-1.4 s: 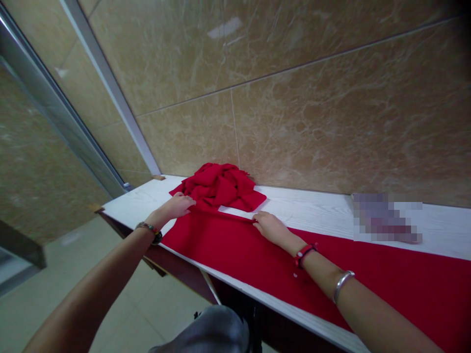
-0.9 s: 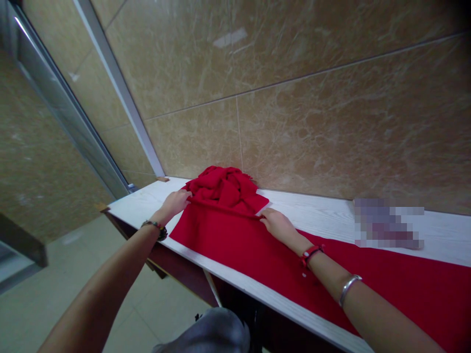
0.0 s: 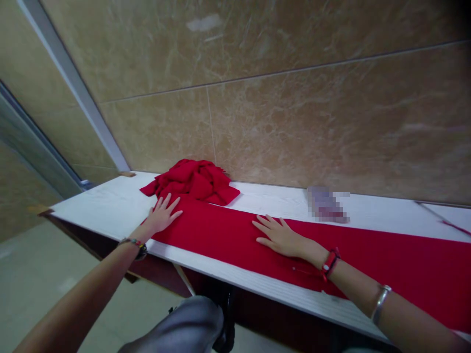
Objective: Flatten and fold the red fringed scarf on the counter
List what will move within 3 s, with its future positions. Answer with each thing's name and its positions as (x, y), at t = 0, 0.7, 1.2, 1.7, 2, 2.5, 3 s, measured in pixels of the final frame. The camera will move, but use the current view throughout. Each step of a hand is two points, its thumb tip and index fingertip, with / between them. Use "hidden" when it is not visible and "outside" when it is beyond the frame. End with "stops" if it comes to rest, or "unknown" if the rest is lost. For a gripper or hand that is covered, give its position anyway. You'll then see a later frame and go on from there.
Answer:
red fringed scarf: (302, 250) (289, 240) (297, 233) (305, 236) stops
left hand: (180, 212)/(180, 199) (335, 235)/(326, 218) (351, 239)/(353, 230) (393, 296)/(401, 272) (397, 305)/(403, 282) (391, 286)/(402, 284) (401, 299)/(398, 283)
right hand: (256, 240)/(252, 222) (464, 256)/(460, 243) outside outside/(435, 277) outside/(432, 275) (458, 310)/(435, 299) (438, 291)/(429, 291)

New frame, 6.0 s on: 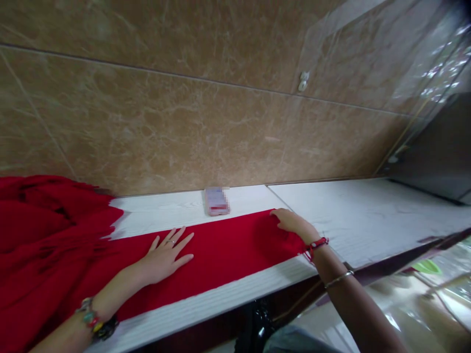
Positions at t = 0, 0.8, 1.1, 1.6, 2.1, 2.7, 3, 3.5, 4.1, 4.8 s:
red fringed scarf: (184, 267) (193, 249) (195, 245) (197, 244) (195, 242) (196, 243) (200, 240) stops
left hand: (190, 256)/(192, 235) (233, 249)/(236, 235) stops
right hand: (279, 221)/(271, 217) (286, 227)/(278, 223) (328, 224)/(322, 228) (327, 232)/(320, 237) (328, 240)/(324, 245) (312, 233)/(309, 238) (353, 235)/(348, 240) (317, 217)/(310, 217) (300, 206)/(301, 201) (313, 219)/(304, 219)

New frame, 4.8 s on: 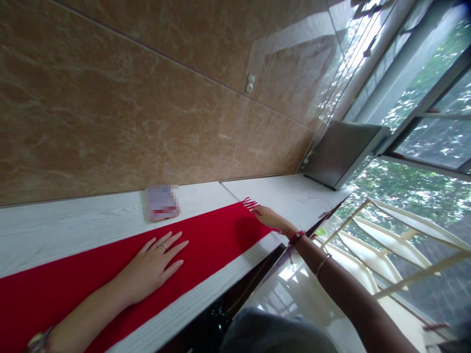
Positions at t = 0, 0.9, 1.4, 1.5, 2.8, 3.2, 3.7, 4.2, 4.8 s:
right hand: (259, 213)/(253, 214) (273, 216)/(265, 215) (269, 222)/(264, 223) (268, 222)/(266, 225) (273, 216)/(267, 215) (274, 219)/(269, 218) (270, 222)/(267, 224) (266, 219)/(262, 220) (258, 211)/(257, 212)

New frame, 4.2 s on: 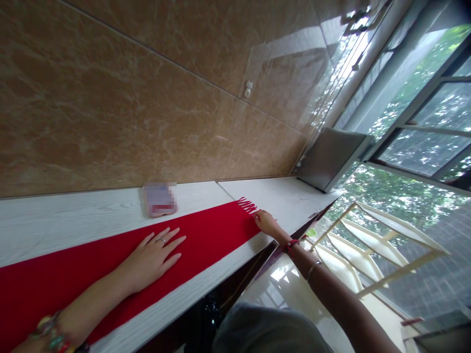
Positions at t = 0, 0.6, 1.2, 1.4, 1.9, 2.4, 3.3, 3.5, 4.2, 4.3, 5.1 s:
red fringed scarf: (135, 252) (134, 253) (132, 253) (133, 254) (112, 287) (89, 295) (83, 307) (90, 302) (103, 288) (106, 288) (91, 298)
left hand: (178, 255)/(185, 238) (178, 255)/(186, 239) (178, 255)/(186, 239) (180, 255)/(186, 239) (143, 249)/(139, 231) (61, 260)/(72, 252) (88, 261)/(91, 239) (98, 264)/(101, 244) (95, 258)/(83, 244) (110, 255)/(101, 239) (89, 278)/(83, 251)
right hand: (260, 217)/(256, 218) (252, 210)/(252, 211) (248, 204)/(249, 201) (244, 198)/(242, 197) (203, 216)/(201, 212) (211, 213)/(206, 210) (101, 268)/(100, 246) (130, 255)/(127, 237) (233, 212)/(229, 208) (235, 210)/(232, 204) (201, 230)/(196, 218)

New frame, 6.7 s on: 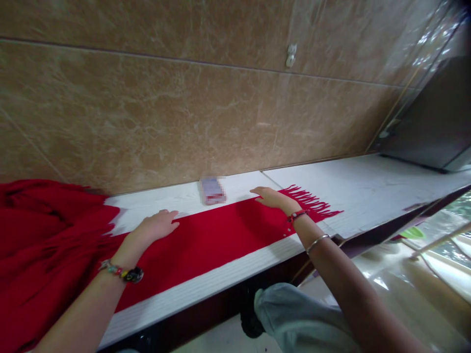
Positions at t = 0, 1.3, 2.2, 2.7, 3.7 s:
red fringed scarf: (184, 250) (179, 248) (176, 259) (179, 263) (176, 255)
left hand: (177, 224)/(177, 217) (142, 225)/(141, 226) unknown
right hand: (258, 198)/(249, 193) (276, 193)/(271, 195) (303, 210)/(299, 214) (304, 216)/(297, 218) (253, 215)/(245, 217)

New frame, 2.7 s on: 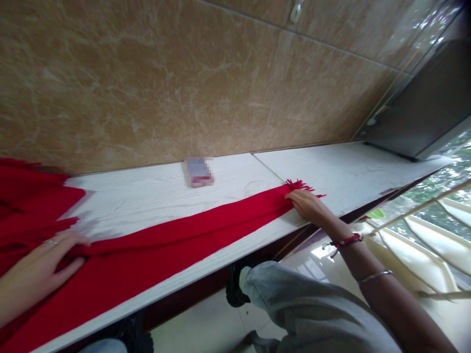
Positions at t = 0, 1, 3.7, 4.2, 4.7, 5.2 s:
red fringed scarf: (158, 250) (155, 241) (157, 239) (157, 239) (162, 233) (171, 227)
left hand: (76, 257)/(88, 250) (70, 248)/(88, 234) unknown
right hand: (291, 200)/(284, 201) (241, 198)/(232, 200) (295, 194)/(289, 197) (282, 192)/(271, 193) (244, 207)/(236, 195) (289, 181)/(285, 172)

